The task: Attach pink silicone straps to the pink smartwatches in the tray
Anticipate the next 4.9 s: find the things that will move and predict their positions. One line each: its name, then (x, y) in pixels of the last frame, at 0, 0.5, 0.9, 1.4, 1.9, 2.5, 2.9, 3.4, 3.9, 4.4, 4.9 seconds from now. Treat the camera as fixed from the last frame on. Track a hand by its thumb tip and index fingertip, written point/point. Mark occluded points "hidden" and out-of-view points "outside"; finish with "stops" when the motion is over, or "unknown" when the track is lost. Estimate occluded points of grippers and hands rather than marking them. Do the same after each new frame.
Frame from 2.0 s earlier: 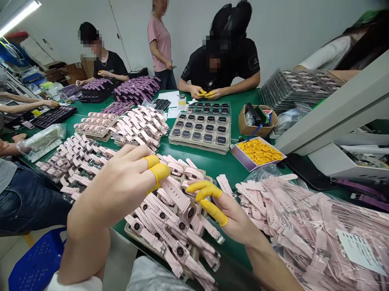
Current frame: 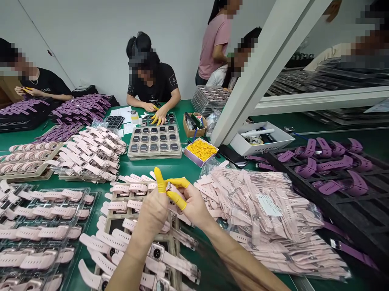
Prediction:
pink smartwatch with pink straps: (168, 191) (167, 191) (165, 191) (173, 188) (172, 186) (159, 191) (152, 193) (154, 192) (163, 192) (170, 194) (171, 195)
left hand: (160, 197)/(168, 191) (162, 197)/(167, 193) (174, 198)/(164, 168) (168, 200)/(175, 186) (167, 193)/(169, 187) (152, 182)/(157, 175) (134, 178)/(136, 174) (138, 178)/(141, 173) (170, 198)/(171, 180) (163, 190)/(161, 179) (160, 192)/(163, 194)
right hand: (168, 192)/(165, 183) (165, 192)/(163, 186) (169, 194)/(163, 184) (173, 189)/(170, 181) (170, 185)/(168, 180) (165, 197)/(161, 191) (163, 200)/(160, 190) (164, 201)/(162, 193) (170, 195)/(167, 193) (173, 199)/(166, 191) (172, 201)/(168, 192)

